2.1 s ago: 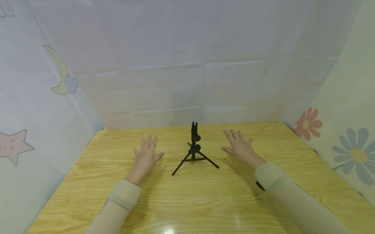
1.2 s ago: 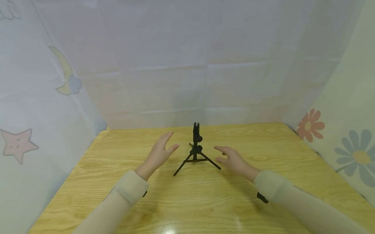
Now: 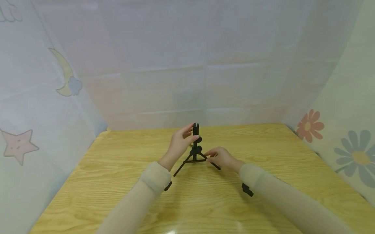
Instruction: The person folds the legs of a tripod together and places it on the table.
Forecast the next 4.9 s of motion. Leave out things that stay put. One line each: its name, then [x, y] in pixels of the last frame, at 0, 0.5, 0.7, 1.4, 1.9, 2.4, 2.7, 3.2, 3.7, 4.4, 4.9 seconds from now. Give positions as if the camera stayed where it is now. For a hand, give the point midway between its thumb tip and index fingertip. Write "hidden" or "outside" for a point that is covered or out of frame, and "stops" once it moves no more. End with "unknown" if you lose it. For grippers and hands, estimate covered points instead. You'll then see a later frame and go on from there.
left hand: [200, 129] [202, 126] [202, 127] [201, 127] [201, 128] [202, 128] [201, 128] [202, 128] [204, 128] [202, 127] [193, 140]

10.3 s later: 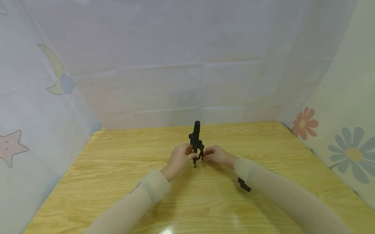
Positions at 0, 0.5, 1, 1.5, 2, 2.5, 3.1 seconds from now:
right hand: [206, 157] [208, 159] [209, 162] [207, 164] [206, 165] [205, 166] [204, 167]

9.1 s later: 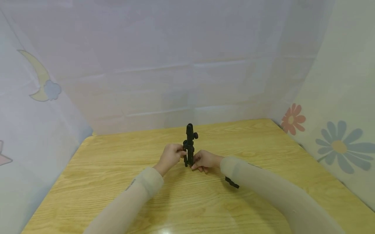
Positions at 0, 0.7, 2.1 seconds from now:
left hand: [190, 154] [191, 153] [198, 131]
right hand: [196, 170] [197, 166] [193, 158]

